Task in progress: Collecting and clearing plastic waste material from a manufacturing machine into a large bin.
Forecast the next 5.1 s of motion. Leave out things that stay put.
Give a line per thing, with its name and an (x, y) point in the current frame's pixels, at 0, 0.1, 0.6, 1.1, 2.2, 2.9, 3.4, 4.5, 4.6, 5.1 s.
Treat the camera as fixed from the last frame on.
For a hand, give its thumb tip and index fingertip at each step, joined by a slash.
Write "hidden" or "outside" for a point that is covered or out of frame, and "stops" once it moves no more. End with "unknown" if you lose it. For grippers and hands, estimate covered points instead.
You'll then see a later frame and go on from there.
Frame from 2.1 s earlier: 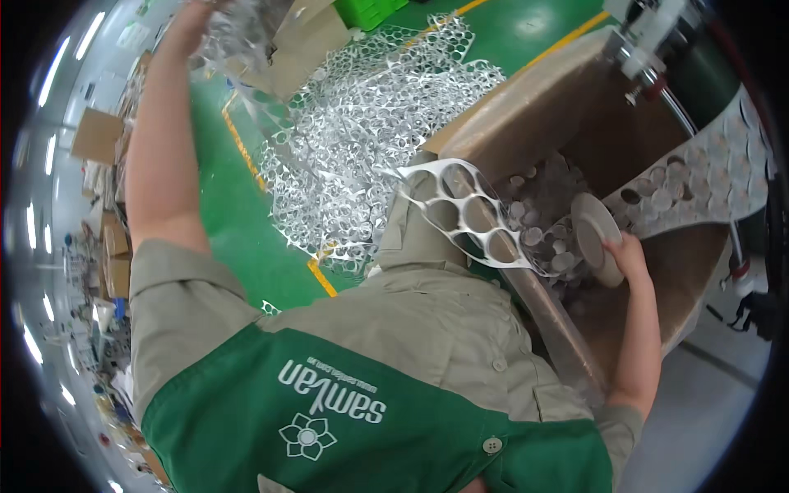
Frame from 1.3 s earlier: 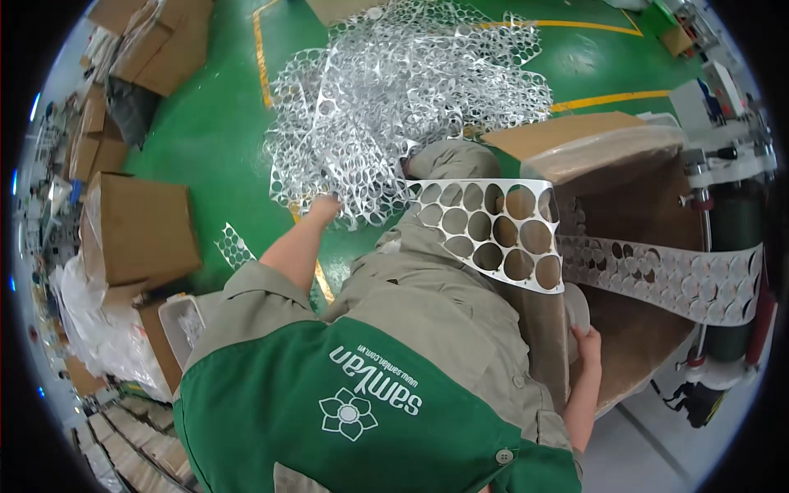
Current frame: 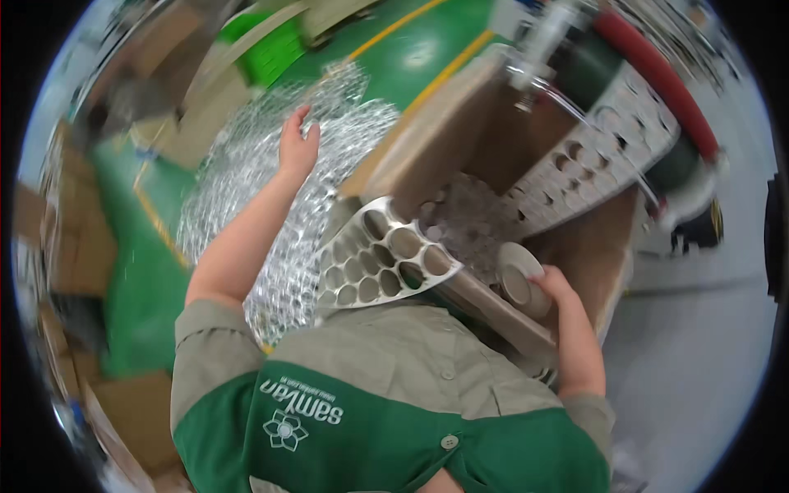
left hand: (313, 133)/(306, 116) (385, 124)/(395, 103) (509, 200)/(505, 193) (487, 211)/(484, 197) (484, 216)/(483, 200) (485, 218)/(481, 203) (484, 218)/(481, 204) (485, 219)/(481, 204) (486, 219)/(482, 204) (495, 222)/(475, 195)

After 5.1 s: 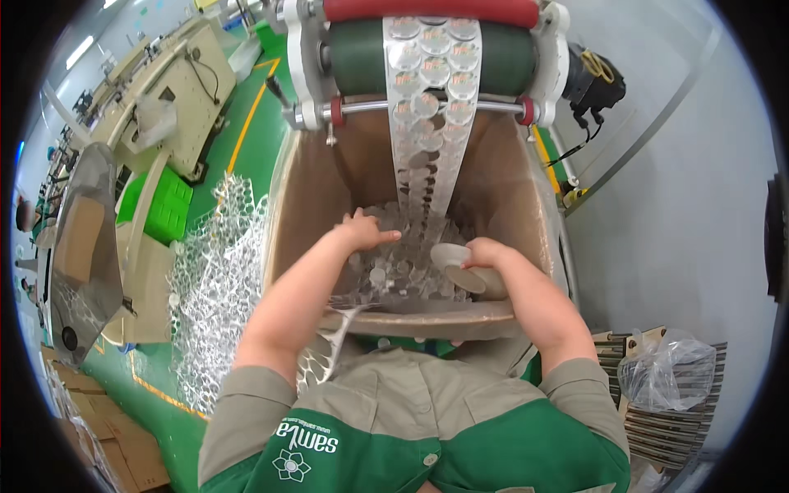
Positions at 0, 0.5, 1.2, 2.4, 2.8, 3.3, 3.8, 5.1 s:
white plate: (460, 267) (394, 194) (429, 242) (432, 248) (336, 210) (437, 254) (337, 198) (409, 171)
long die-cut foil strip: (427, 166) (358, 280) (282, 282) (302, 272) (280, 290) (285, 270) (310, 297) (349, 254)
left hand: (397, 239)/(372, 225) (322, 303)/(325, 297) (99, 303)/(96, 279) (219, 232)/(212, 189) (273, 279)/(287, 271) (135, 273)/(131, 238) (289, 272)/(292, 265) (315, 251)/(310, 247)
right hand: (462, 270)/(468, 256) (414, 191)/(413, 188) (435, 242)/(440, 237) (425, 247)/(428, 237) (409, 169)/(384, 173) (433, 250)/(437, 240) (412, 165)/(385, 172) (485, 162)/(459, 155)

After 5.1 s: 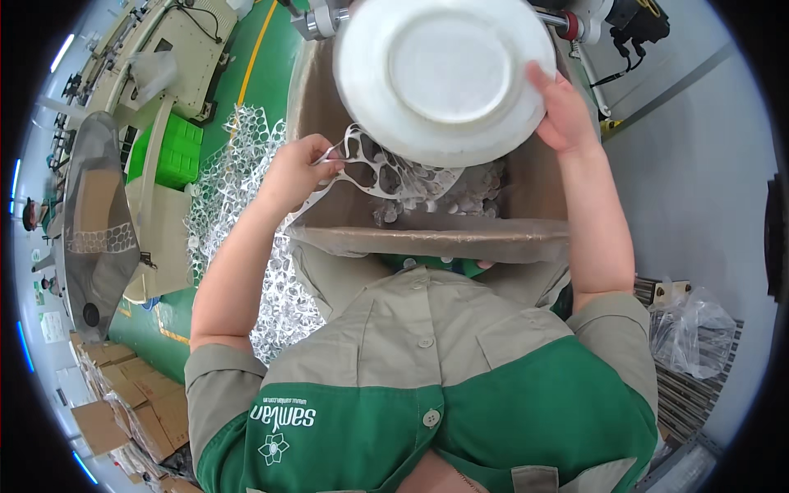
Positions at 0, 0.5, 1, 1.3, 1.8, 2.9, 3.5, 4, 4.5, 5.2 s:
white plate: (444, 76) (466, 136) (431, 161) (433, 132) (431, 136) (493, 178) (481, 183) (482, 182) (498, 193) (482, 186)
long die-cut foil strip: (376, 170) (344, 182) (291, 218) (283, 175) (300, 131) (467, 62) (469, 96) (470, 105) (470, 108) (461, 95)
left hand: (339, 169)/(332, 165) (284, 190)/(277, 184) (163, 226)/(152, 235) (202, 184)/(186, 197) (163, 151)/(163, 148) (441, 69)/(443, 77) (447, 100)/(449, 107) (439, 97)/(459, 110) (419, 85)/(449, 101) (401, 70)/(440, 74)
right hand: (530, 70)/(500, 62) (464, 131)/(467, 126) (437, 163)/(444, 158) (449, 139)/(453, 135) (447, 138)/(448, 134) (512, 108)/(526, 96) (507, 111)/(503, 113) (504, 121)/(502, 111) (521, 131)/(511, 103) (497, 119)/(501, 126)

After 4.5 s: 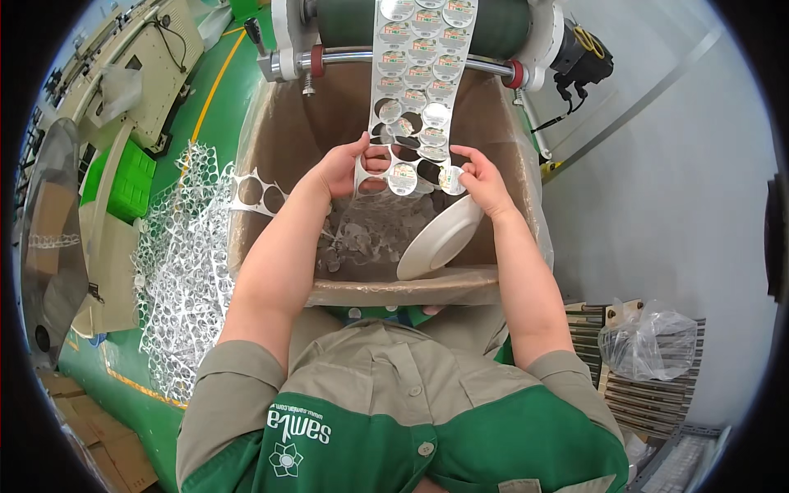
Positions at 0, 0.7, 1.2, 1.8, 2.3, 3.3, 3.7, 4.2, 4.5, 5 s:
white plate: (440, 239) (424, 233) (419, 237) (415, 232) (433, 231) (429, 229) (433, 226) (425, 231) (430, 232) (436, 238)
long die-cut foil strip: (413, 158) (405, 145) (399, 148) (409, 152) (402, 149) (411, 113) (416, 107) (416, 140) (417, 144) (413, 155)
left hand: (365, 135)/(393, 151) (349, 120)/(385, 124) (348, 117)/(384, 116) (368, 119)/(407, 124) (357, 117)/(394, 121) (384, 93)/(353, 98) (381, 98)/(383, 105) (375, 122)/(381, 129) (386, 130)/(392, 149) (359, 118)/(402, 147)
right hand: (462, 178)/(452, 151) (439, 167)/(442, 174) (415, 184)/(427, 174) (429, 168)/(434, 169) (448, 160)/(447, 152) (447, 156)/(449, 166) (448, 156)/(459, 145) (454, 148)/(455, 137) (458, 151)/(455, 157) (446, 163)/(443, 163)

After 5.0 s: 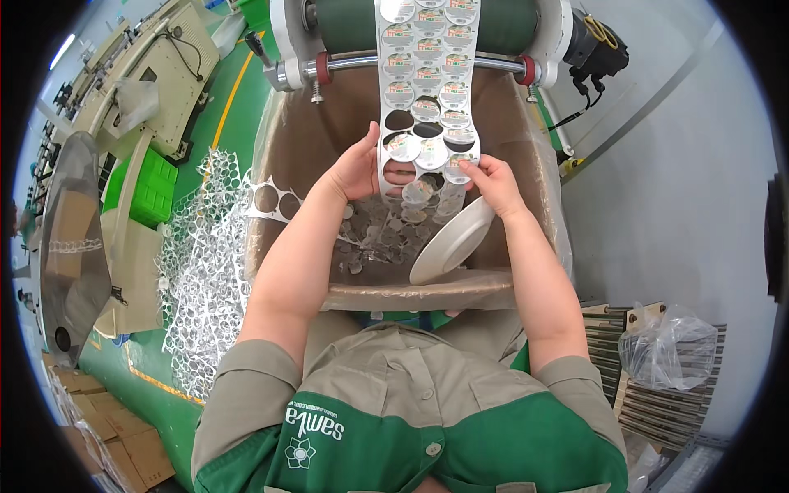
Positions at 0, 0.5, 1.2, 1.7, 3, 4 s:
white plate: (452, 242) (448, 239) (439, 237) (439, 240) (451, 224) (448, 236)
long die-cut foil strip: (428, 158) (423, 155) (433, 157) (431, 161) (421, 165) (429, 123)
left hand: (372, 123)/(417, 150) (392, 138)/(411, 139) (414, 150)/(426, 151) (398, 133)/(432, 151) (383, 135)/(408, 151) (392, 92)/(398, 98)
right hand: (462, 166)/(459, 165) (460, 172)/(462, 150) (451, 171)/(449, 166) (449, 180)/(450, 174) (482, 150)/(478, 149) (462, 156)/(460, 159)

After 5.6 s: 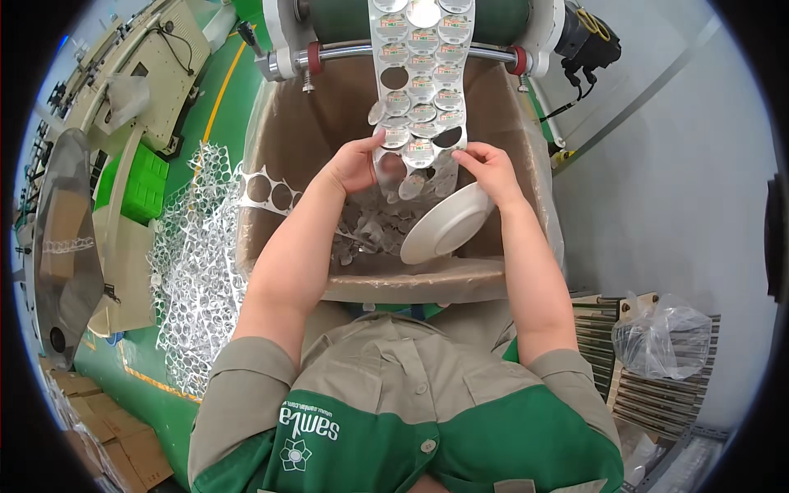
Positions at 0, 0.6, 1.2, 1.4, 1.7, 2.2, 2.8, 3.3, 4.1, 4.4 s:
long die-cut foil strip: (419, 150) (409, 136) (422, 138) (420, 145) (414, 142) (423, 146) (417, 154) stops
left hand: (383, 127)/(406, 138) (371, 121)/(393, 126) (379, 120)/(403, 124) (387, 125)/(416, 131) (375, 118)/(402, 119) (381, 121)/(409, 126) (375, 125)/(404, 123) (374, 120)/(411, 154) (376, 124)/(407, 128) (375, 127)/(407, 131)
right hand: (456, 154)/(456, 154) (455, 160)/(456, 133) (462, 151)/(467, 144) (442, 156)/(444, 154) (456, 155)/(462, 150) (465, 144)/(463, 147) (469, 142)/(465, 169) (462, 153)/(456, 148) (463, 148)/(457, 150) (463, 145)/(456, 146)

